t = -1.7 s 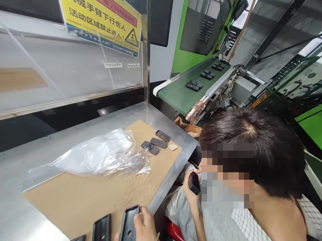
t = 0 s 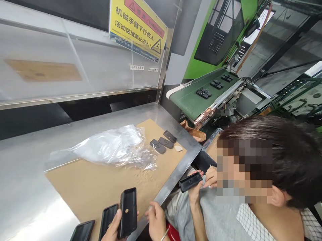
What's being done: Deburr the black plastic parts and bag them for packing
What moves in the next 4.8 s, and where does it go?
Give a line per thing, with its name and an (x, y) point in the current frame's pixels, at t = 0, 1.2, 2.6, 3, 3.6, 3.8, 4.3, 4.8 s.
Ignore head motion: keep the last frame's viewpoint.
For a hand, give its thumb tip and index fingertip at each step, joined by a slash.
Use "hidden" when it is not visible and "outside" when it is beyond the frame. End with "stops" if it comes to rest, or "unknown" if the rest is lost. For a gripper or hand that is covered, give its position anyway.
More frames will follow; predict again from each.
black plastic shell: hidden (128, 210) (136, 213) (136, 212) (135, 212) (134, 213) (121, 208) (97, 192)
white utility knife: hidden hidden hidden hidden hidden (175, 160) (175, 160) (169, 163)
right hand: (151, 206)/(148, 205) (151, 215)/(146, 210) (146, 226)/(147, 208) (150, 224)/(148, 209) (149, 224)/(148, 209) (152, 219)/(148, 208) (168, 167)/(168, 162) (161, 162)/(162, 161)

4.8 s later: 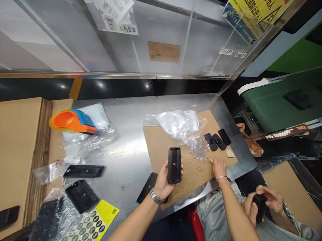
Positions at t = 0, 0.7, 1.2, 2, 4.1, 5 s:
black plastic shell: (175, 165) (166, 166) (163, 170) (159, 174) (164, 178) (159, 177)
white utility knife: (212, 161) (190, 191) (187, 196) (185, 200) hidden (187, 201)
left hand: (171, 160)/(180, 158) (160, 162)/(171, 159) (154, 166)/(168, 164) (151, 171)/(166, 170) (158, 169)/(168, 175) (152, 171)/(164, 174)
right hand: (213, 160)/(213, 159) (188, 197)/(187, 182) (186, 207)/(180, 193) (182, 207)/(178, 191) unknown

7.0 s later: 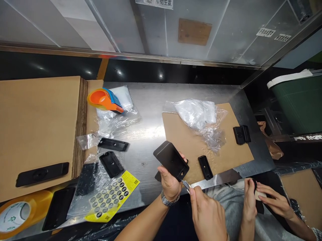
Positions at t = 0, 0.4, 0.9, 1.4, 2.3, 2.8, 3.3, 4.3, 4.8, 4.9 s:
black plastic shell: (172, 161) (165, 161) (160, 167) (161, 170) (165, 163) (174, 159) (190, 160) (202, 163) (208, 173) (208, 175)
white utility knife: (190, 190) (197, 189) (187, 193) (188, 195) (191, 190) (201, 187) (203, 195) (227, 156) (227, 162) (227, 162)
left hand: (160, 168)/(175, 151) (153, 174)/(164, 149) (150, 191)/(157, 153) (151, 194)/(158, 155) (156, 177)/(170, 156) (162, 166)/(180, 155) (179, 162)/(194, 159) (193, 155)/(212, 162) (205, 162)/(210, 167) (205, 164)/(209, 169)
right hand: (190, 194)/(187, 195) (237, 188)/(225, 182) (255, 181)/(240, 168) (205, 195)/(201, 182) (251, 178)/(238, 166) (199, 196)/(196, 181) (198, 195)/(192, 184) (225, 162)/(229, 155) (220, 166)/(213, 157) (217, 169)/(211, 158)

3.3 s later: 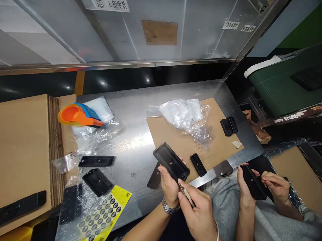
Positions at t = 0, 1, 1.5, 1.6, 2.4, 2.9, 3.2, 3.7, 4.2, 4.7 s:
black plastic shell: (172, 163) (185, 163) (193, 171) (193, 173) (191, 174) (190, 176) (186, 172) (189, 174) (188, 176) (186, 173)
white utility knife: (187, 195) (218, 150) (218, 155) stops
left hand: (158, 167)/(177, 160) (175, 157)/(195, 160) (188, 161)/(196, 164) (190, 163)/(195, 166) (187, 175)/(190, 168) (182, 176)/(187, 167) (186, 186)/(184, 170) (181, 192)/(184, 176) (180, 189)/(181, 179) (180, 180)/(182, 174)
right hand: (181, 196)/(175, 186) (217, 155)/(219, 148) (204, 162)/(198, 154) (200, 166)/(196, 156) (197, 182)/(197, 159) (238, 171)/(238, 161) (194, 158)/(194, 152) (197, 159)/(194, 154) (193, 162)/(194, 155) (192, 159)/(191, 154)

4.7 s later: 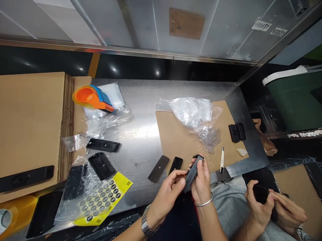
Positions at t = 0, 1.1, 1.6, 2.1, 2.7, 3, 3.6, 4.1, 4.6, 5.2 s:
black plastic shell: (193, 173) (176, 139) (175, 138) (175, 138) (175, 138) (175, 138) (175, 140) (171, 154) (170, 153) (172, 144)
small clear plastic bag: hidden (204, 122) (188, 135) (177, 151) (173, 152) (169, 147) (149, 136) (155, 135) (164, 143) (171, 142)
left hand: (187, 180)/(189, 174) (172, 139)/(171, 135) (185, 134)/(188, 131) (171, 143)/(177, 140) (168, 149)/(169, 155) (162, 152)/(167, 147) (150, 143)/(152, 140) (160, 144)/(163, 144) (162, 147)/(165, 144) (168, 149)/(171, 147)
right hand: (200, 161)/(199, 156) (204, 115)/(206, 114) (181, 146)/(179, 148) (186, 147)/(186, 153) (177, 149)/(178, 153) (168, 153)/(166, 157) (177, 145)/(178, 148) (176, 154)/(175, 157) (175, 154)/(173, 152) (178, 145)/(177, 144)

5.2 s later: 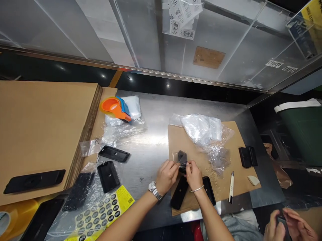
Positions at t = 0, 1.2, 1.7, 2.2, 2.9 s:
black plastic shell: (182, 163) (165, 144) (164, 148) stops
small clear plastic bag: (181, 161) (165, 144) (164, 148) stops
small clear plastic bag: hidden (213, 134) (207, 147) (178, 184) (169, 209)
left hand: (179, 168)/(181, 166) (169, 148)/(159, 140) (192, 159)/(195, 157) (173, 177)/(179, 172) (161, 226)/(156, 237)
right hand: (188, 165)/(186, 163) (213, 132)/(214, 131) (203, 156)/(200, 157) (191, 181)/(190, 175) (160, 228)/(161, 236)

